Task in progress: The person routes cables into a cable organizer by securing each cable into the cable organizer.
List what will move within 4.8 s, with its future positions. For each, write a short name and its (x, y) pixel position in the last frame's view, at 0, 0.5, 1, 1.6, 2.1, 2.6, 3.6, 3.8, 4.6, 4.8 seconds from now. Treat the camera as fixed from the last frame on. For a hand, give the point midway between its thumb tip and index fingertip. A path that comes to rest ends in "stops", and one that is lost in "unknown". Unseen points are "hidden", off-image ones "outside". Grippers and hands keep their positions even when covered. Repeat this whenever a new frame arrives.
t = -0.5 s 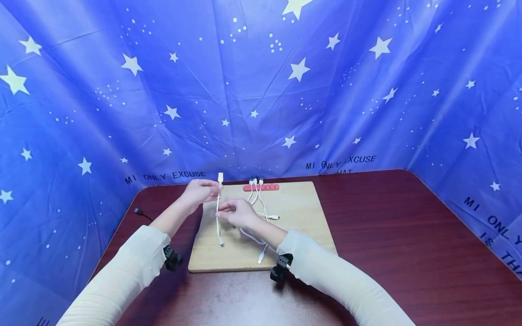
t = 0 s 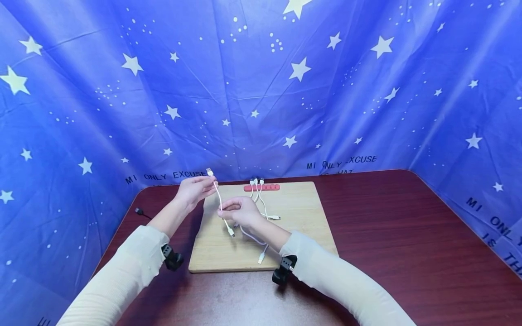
short white USB cable: (221, 203) (221, 203) (223, 202) (234, 200) (238, 201) (238, 202) (249, 203) (250, 202) (258, 201) (259, 201)
left hand: (217, 179) (215, 174) (216, 171) (227, 169) (232, 171) (233, 172) (244, 172) (245, 172) (254, 169) (256, 169)
right hand: (221, 213) (225, 214) (229, 219) (242, 220) (247, 224) (246, 225) (256, 225) (258, 225) (264, 222) (265, 222)

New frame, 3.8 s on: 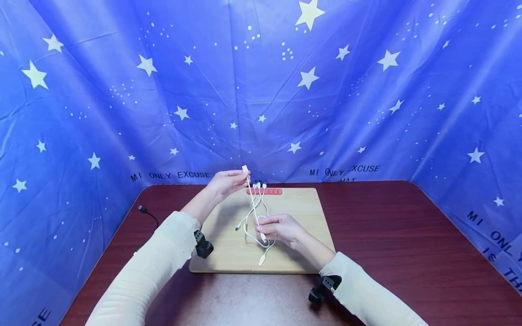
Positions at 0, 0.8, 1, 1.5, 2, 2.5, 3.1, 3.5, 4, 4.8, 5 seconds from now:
short white USB cable: (254, 205) (262, 204) (262, 203) (270, 199) (272, 200) (272, 202) stops
left hand: (250, 175) (259, 172) (261, 172) (269, 168) (273, 172) (274, 179) (273, 179) (270, 182) stops
right hand: (261, 228) (267, 225) (268, 225) (277, 222) stops

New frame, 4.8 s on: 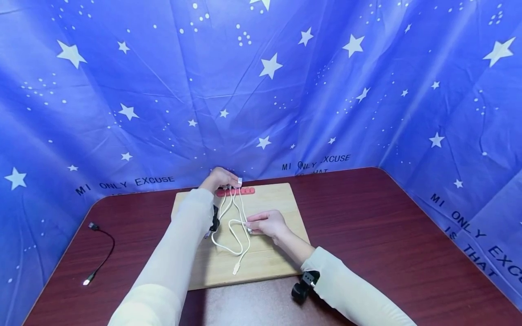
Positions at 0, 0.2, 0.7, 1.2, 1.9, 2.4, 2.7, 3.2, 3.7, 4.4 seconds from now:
right hand: (250, 224) (251, 224) (250, 227) (251, 229) (251, 231) (252, 227) (252, 225) (249, 227) (247, 226) (230, 227)

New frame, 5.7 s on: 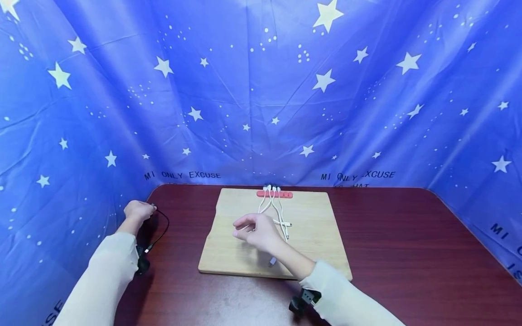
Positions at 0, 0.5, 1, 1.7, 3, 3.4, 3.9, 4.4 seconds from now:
short black USB cable: (167, 227) (170, 223) (174, 220) (194, 218) (237, 212) (236, 219) (242, 218) (249, 213)
left hand: (155, 212) (151, 208) (157, 206) (201, 201) (237, 192) (238, 189) (235, 182) (238, 178)
right hand: (236, 231) (226, 236) (221, 238) (218, 234) (221, 225) (222, 226) (229, 227) (237, 228)

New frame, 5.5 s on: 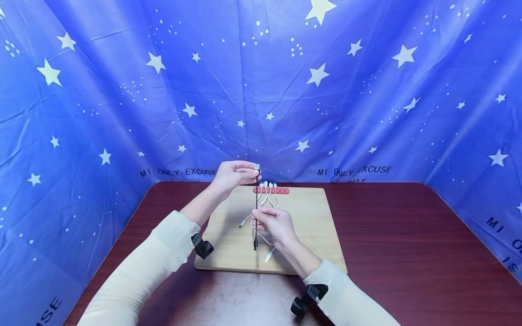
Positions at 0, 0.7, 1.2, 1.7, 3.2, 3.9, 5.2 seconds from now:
short black USB cable: (257, 206) (264, 204) (271, 202) (278, 201) (284, 201) (283, 203) (282, 206)
left hand: (261, 170) (266, 166) (272, 164) (279, 165) (285, 168) (282, 177) (283, 183)
right hand: (256, 213) (267, 223) (276, 226) (284, 225) (291, 220) (291, 223) (288, 224)

